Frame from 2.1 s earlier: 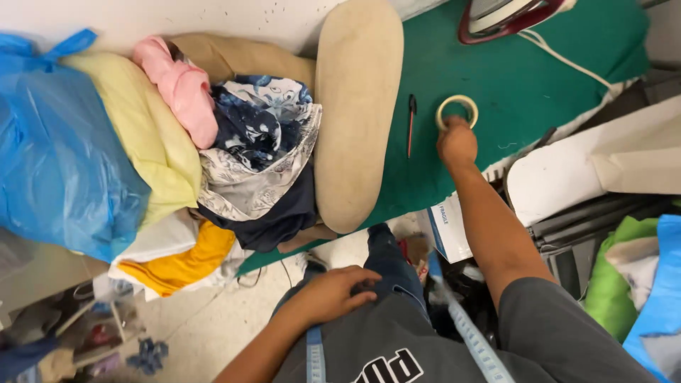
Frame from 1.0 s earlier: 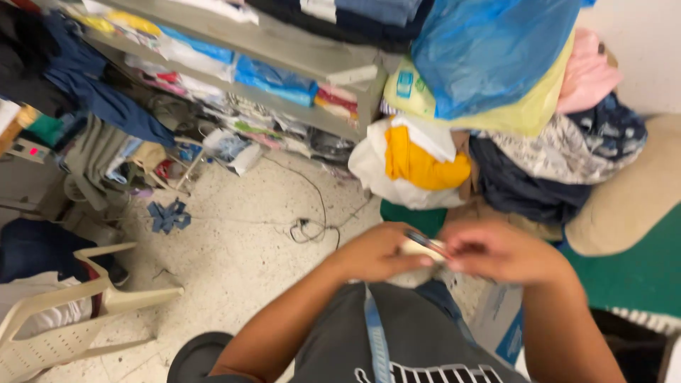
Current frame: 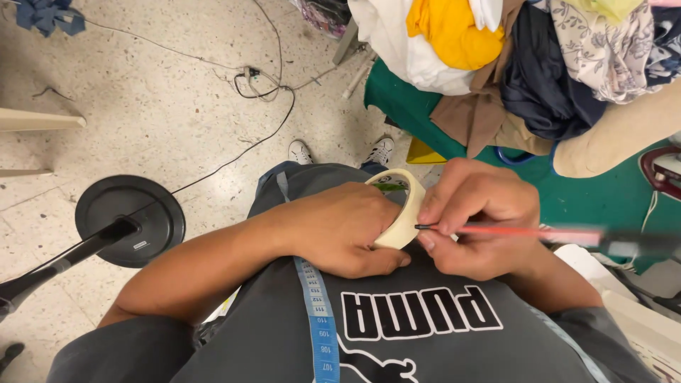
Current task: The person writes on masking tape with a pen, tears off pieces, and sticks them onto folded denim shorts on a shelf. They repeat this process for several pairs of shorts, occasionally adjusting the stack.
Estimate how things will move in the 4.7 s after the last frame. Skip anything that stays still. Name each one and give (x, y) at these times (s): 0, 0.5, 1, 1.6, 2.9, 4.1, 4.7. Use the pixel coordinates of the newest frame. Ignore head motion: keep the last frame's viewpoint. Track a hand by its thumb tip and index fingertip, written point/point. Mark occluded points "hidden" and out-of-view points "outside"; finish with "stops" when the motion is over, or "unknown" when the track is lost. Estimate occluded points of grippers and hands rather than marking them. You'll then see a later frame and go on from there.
roll of masking tape: (396, 207) (382, 210) (377, 213) (373, 212) (392, 215) (389, 218) (387, 218)
red pen with black cap: (548, 234) (528, 241) (524, 251) (510, 238) (534, 226) (529, 235) (530, 258)
left hand: (407, 263)/(375, 243) (390, 263)/(369, 249) (386, 266)/(364, 251) (382, 267)/(368, 252) (385, 268)/(396, 260) (381, 268)/(377, 259) (375, 267)/(372, 256)
right hand: (420, 237)/(448, 230) (406, 237)/(429, 232) (399, 239)/(422, 239) (401, 233)/(425, 232) (425, 232)/(454, 225) (423, 228)/(450, 228) (413, 252)/(438, 251)

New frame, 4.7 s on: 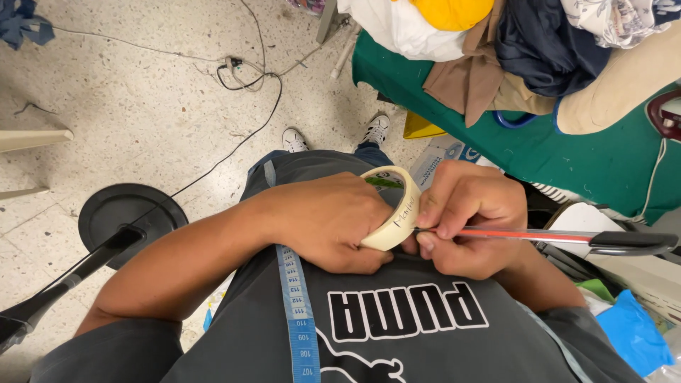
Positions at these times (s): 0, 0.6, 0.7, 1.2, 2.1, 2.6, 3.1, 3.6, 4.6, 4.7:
roll of masking tape: (388, 206) (389, 202) (388, 202) (392, 204) (393, 208) (404, 199) (419, 134) (650, 65) (406, 34) (388, 43)
red pen with black cap: (545, 236) (551, 233) (551, 232) (555, 226) (542, 207) (569, 173) (542, 165) hidden hidden hidden
left hand: (381, 258)/(377, 247) (382, 254)/(381, 248) (381, 254)/(381, 247) (383, 257)/(407, 255) (379, 259)/(409, 260) (406, 251)/(416, 246) (420, 143)/(419, 145) (657, 79)/(632, 82) (368, 64)/(362, 34) (347, 76)/(343, 49)
right hand: (419, 241)/(445, 237) (419, 234)/(444, 230) (419, 233)/(444, 231) (423, 238)/(451, 234) (425, 228)/(455, 223) (468, 197)/(490, 189) (536, 160)/(532, 161) outside (366, 107)/(394, 77) (348, 117)/(377, 87)

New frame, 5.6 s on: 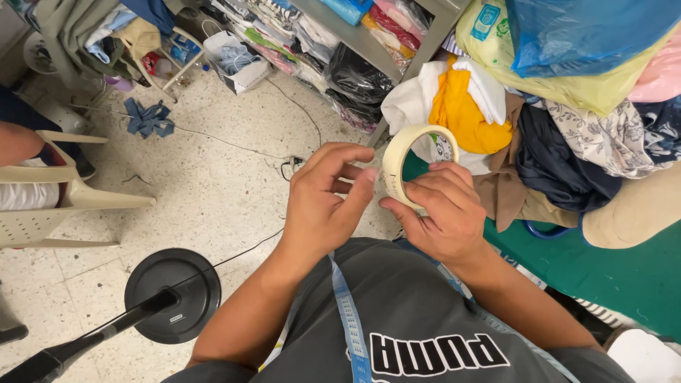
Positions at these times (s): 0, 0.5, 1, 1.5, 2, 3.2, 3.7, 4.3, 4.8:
roll of masking tape: (419, 165) (409, 169) (394, 174) (409, 184) (447, 200) hidden hidden (656, 242) (656, 242)
piece of masking tape with handwriting: hidden hidden hidden hidden (453, 201) (583, 64) outside outside outside
left hand: (370, 173)/(372, 167) (372, 175)/(369, 167) (371, 180)/(367, 174) (398, 195)/(385, 207) (442, 194)/(422, 212) (586, 66)/(550, 84) outside outside outside
right hand: (383, 197)/(399, 190) (382, 200)/(397, 193) (382, 206)/(394, 193) (421, 203)/(417, 192) (471, 188)/(470, 182) (657, 147)/(662, 133) outside outside outside

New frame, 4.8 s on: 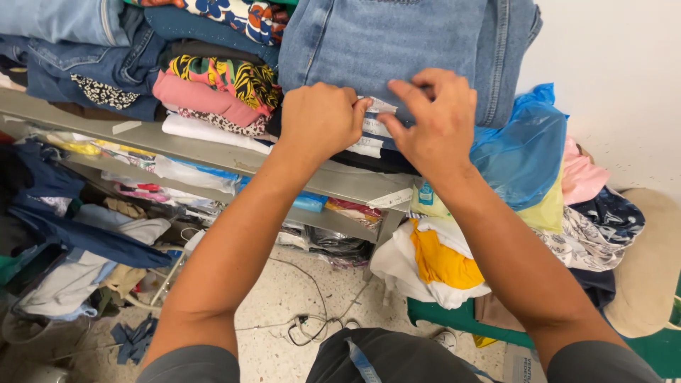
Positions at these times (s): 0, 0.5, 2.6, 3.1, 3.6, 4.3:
left hand: (361, 102)/(343, 112) (363, 104)/(368, 74) (317, 263)/(319, 261) (378, 247)/(374, 238) (452, 338)/(431, 325) outside
right hand: (384, 108)/(395, 92) (384, 106)/(388, 96) (520, 317)/(514, 317) unknown

